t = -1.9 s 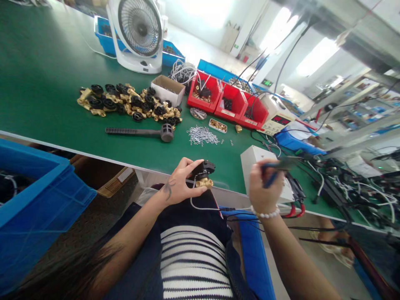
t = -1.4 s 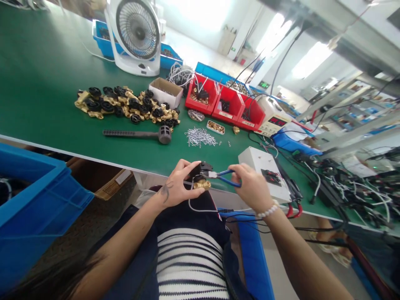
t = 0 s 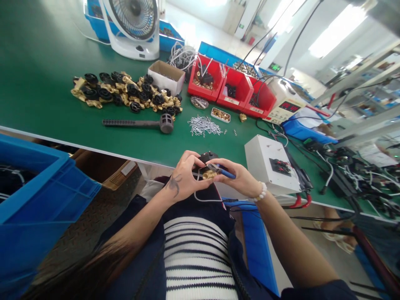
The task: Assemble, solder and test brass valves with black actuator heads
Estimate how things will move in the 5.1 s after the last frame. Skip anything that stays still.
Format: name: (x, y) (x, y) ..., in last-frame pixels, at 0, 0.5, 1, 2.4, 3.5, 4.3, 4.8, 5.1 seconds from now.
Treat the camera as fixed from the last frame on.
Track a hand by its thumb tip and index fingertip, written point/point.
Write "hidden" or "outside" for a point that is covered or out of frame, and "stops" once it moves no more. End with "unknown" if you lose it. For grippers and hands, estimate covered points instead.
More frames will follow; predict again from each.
blue-handled cutting pliers: (222, 171) (238, 162) (279, 161) (284, 157) (281, 159) (225, 165) (233, 162) (227, 164)
left hand: (212, 179)/(203, 168) (209, 177)/(201, 164) (211, 178)/(205, 153) stops
right hand: (211, 178)/(206, 166) (238, 161)/(237, 160) (256, 157)/(252, 152) (259, 155)/(256, 149) (255, 154)/(250, 149) (243, 161)/(235, 159) (241, 161)/(233, 158) (240, 163)/(232, 160)

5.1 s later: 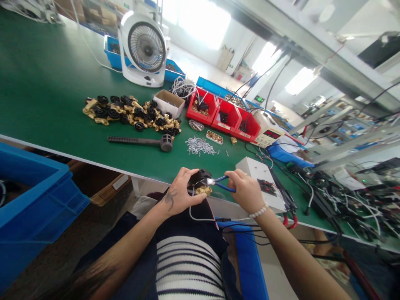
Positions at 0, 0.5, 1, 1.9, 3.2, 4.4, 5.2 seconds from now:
blue-handled cutting pliers: (220, 182) (240, 177) (217, 175) (216, 172) (238, 176) (219, 186) (219, 185)
left hand: (205, 193)/(201, 170) (205, 193)/(201, 171) (207, 197)/(201, 185) (206, 196)/(201, 187) (206, 194)/(197, 186) (206, 194)/(197, 187) (206, 196)/(199, 188)
right hand: (231, 181)/(225, 178) (235, 178)/(230, 175) (208, 184)/(204, 171) (205, 182)/(204, 175) (237, 179)/(231, 174) (233, 185)/(226, 181) (231, 185)/(223, 181)

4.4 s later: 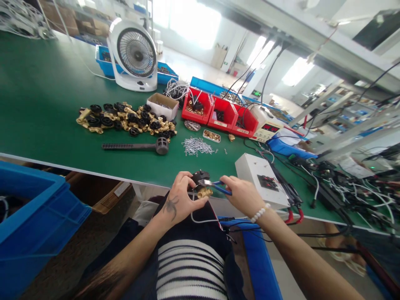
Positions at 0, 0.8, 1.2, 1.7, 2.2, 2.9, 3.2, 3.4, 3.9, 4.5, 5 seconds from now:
blue-handled cutting pliers: (217, 186) (217, 185) (232, 170) (218, 188) (245, 175) (240, 172) (246, 173) (216, 184) (242, 173) (224, 176) (215, 181)
right hand: (232, 184)/(224, 181) (229, 184)/(221, 181) (223, 179)/(224, 179) (228, 187)/(221, 184) (233, 175)/(230, 170) (232, 176)/(227, 171) (236, 173)/(231, 168) (227, 184)/(220, 182) (232, 175)/(226, 170) (230, 175)/(222, 172) (227, 179)/(220, 177)

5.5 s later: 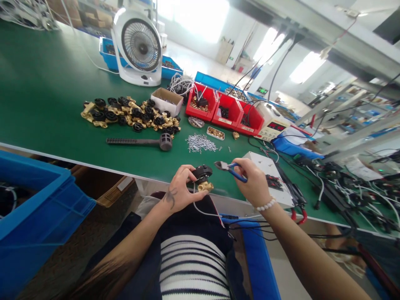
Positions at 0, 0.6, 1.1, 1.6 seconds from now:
brass valve with black actuator head and grey cable: (201, 178) (216, 183) (257, 202) (264, 208)
blue-handled cutting pliers: (232, 169) (226, 176) (239, 178) (239, 178)
left hand: (205, 191)/(195, 183) (218, 202)/(212, 181) (252, 213)/(254, 207) (258, 211)/(264, 216)
right hand: (235, 171)/(227, 166) (221, 181)/(226, 170) (266, 210)/(261, 183) (273, 213)/(266, 194)

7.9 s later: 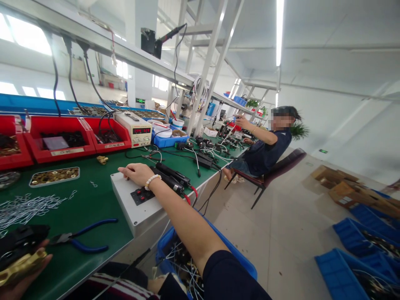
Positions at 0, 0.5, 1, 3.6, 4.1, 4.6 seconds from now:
right hand: (112, 170)/(125, 179) (114, 170)/(126, 179) (118, 168)/(126, 179) (115, 179)/(122, 178) (117, 178)/(124, 177) (119, 174)/(123, 174)

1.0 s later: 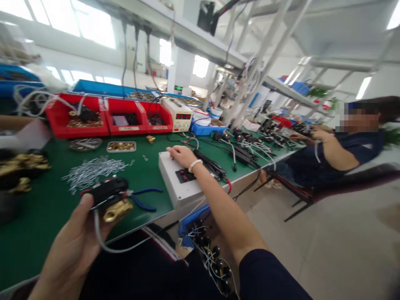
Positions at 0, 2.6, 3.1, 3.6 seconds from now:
right hand: (166, 149)/(171, 159) (162, 158)/(168, 158) (164, 157)/(169, 157) (166, 155)/(169, 155)

